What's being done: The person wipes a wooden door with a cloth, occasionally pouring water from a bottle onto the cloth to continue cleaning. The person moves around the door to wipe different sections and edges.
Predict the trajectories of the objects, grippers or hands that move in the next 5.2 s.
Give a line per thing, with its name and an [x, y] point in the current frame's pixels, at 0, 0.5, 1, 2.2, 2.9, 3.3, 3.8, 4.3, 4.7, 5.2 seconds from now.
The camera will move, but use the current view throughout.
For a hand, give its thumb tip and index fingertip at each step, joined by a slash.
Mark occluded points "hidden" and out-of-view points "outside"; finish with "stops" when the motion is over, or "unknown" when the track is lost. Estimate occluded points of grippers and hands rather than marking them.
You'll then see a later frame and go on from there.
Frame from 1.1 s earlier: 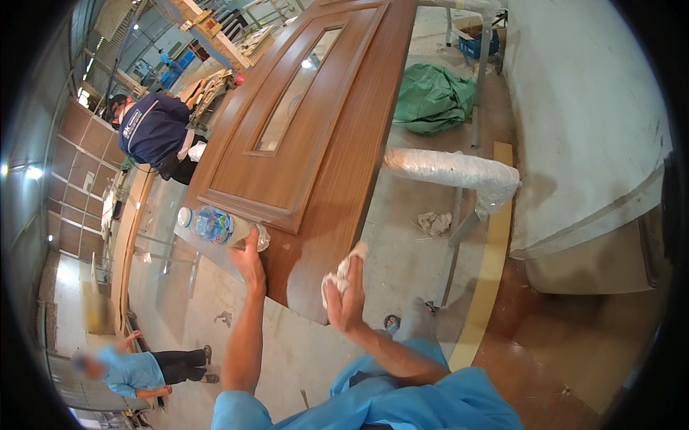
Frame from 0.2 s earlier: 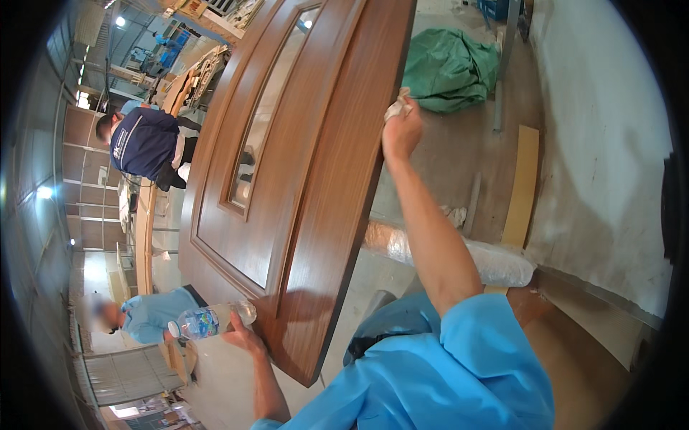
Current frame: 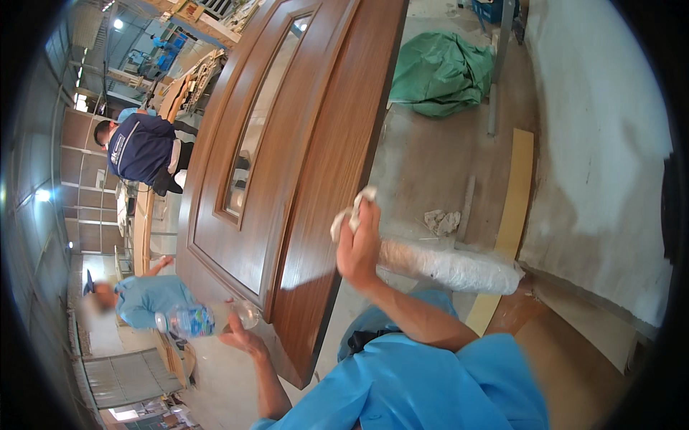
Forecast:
clear plastic water bottle: [207, 319] [289, 236] [397, 267] [371, 282] [378, 223] [378, 209] [340, 201] [240, 283] stops
stained white cloth: [352, 214] [380, 285] [443, 245] [416, 281] [448, 195] [455, 193] [415, 190] [389, 97] [349, 199] [367, 155]
left hand: [233, 310]/[222, 300] [326, 261]/[303, 238] [397, 284]/[406, 242] [368, 314]/[351, 262] [333, 252]/[335, 210] [321, 235]/[332, 197] [318, 237]/[306, 201] [276, 287]/[240, 266] [282, 289]/[262, 262] [283, 288]/[266, 258]
right hand: [351, 215]/[363, 189] [379, 273]/[374, 251] [435, 236]/[433, 226] [421, 263]/[414, 245] [453, 196]/[455, 179] [458, 192]/[464, 175] [410, 190]/[419, 180] [376, 119]/[384, 96] [341, 196]/[367, 169] [352, 158]/[376, 134]

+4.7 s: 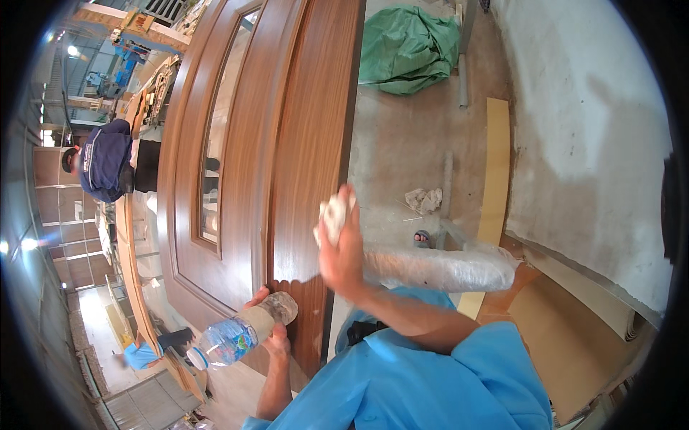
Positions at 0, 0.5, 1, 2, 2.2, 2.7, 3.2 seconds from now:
clear plastic water bottle: [242, 331] [242, 330] [235, 380] [226, 366] stops
stained white cloth: [333, 218] [344, 165] [329, 319] [324, 393] [322, 348] [366, 318] [333, 343]
left hand: [282, 323]/[255, 294] [283, 322]/[258, 290] [265, 362]/[240, 337] [237, 356]/[227, 339] [241, 353]/[232, 339] [259, 395]/[240, 373] [321, 374]/[292, 392]
right hand: [324, 217]/[347, 182] [328, 172]/[351, 140] [323, 327]/[340, 300] [321, 393]/[321, 382] [320, 345]/[326, 324] [364, 314]/[362, 309] [325, 345]/[323, 347]

